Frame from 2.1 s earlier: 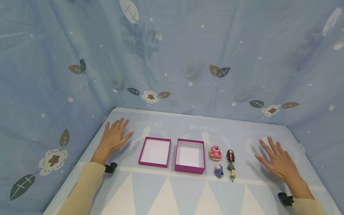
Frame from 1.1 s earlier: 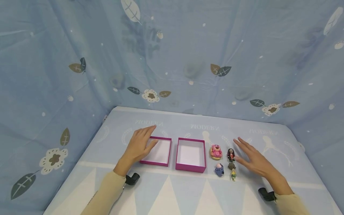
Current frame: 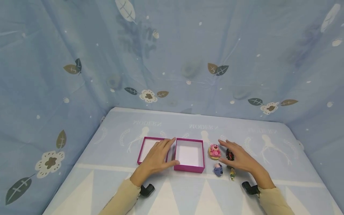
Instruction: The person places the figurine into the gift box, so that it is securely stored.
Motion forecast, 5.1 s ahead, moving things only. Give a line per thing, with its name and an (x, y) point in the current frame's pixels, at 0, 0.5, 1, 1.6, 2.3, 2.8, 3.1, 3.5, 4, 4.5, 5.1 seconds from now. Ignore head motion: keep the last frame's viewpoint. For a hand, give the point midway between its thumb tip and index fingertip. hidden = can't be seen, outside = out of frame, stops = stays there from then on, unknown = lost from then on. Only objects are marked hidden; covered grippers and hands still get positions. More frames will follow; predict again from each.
pink bear figurine: (214, 152) (214, 152) (214, 152) (215, 152) (215, 151) (216, 149) (217, 148) (215, 147) (213, 146) (212, 146) (207, 146)
right hand: (218, 151) (214, 155) (215, 153) (214, 152) (213, 153) (214, 150) (214, 149) (213, 149) (211, 148) (209, 148) (205, 148)

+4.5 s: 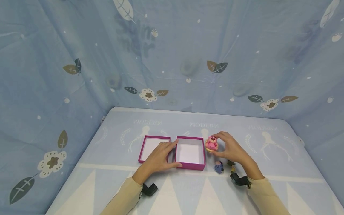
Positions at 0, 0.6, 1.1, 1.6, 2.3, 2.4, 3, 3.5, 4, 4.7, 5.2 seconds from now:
pink bear figurine: (212, 144) (207, 144) (204, 144) (199, 145) (193, 146) (192, 146) (189, 148) (187, 149) stops
right hand: (209, 146) (205, 146) (201, 147) (197, 147) (190, 148) (190, 148) (187, 149) (185, 151) stops

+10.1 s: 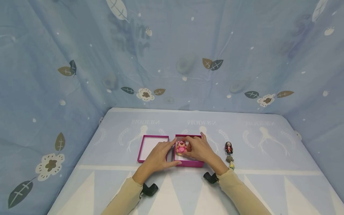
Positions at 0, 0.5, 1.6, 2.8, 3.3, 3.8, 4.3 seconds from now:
right hand: (180, 148) (180, 147) (195, 148) (210, 162) (214, 163) (216, 165) (213, 166)

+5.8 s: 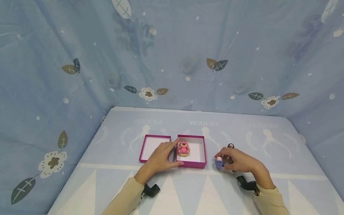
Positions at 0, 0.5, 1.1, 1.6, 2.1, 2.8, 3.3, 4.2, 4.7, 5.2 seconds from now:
small blue figurine: (219, 163) (218, 162) (217, 159) (212, 154) (207, 153) (197, 152) (190, 153) (188, 155) (185, 155) (183, 156)
right hand: (217, 164) (216, 163) (215, 161) (210, 155) (205, 154) (195, 153) (188, 154) (185, 156) (183, 157) (182, 157)

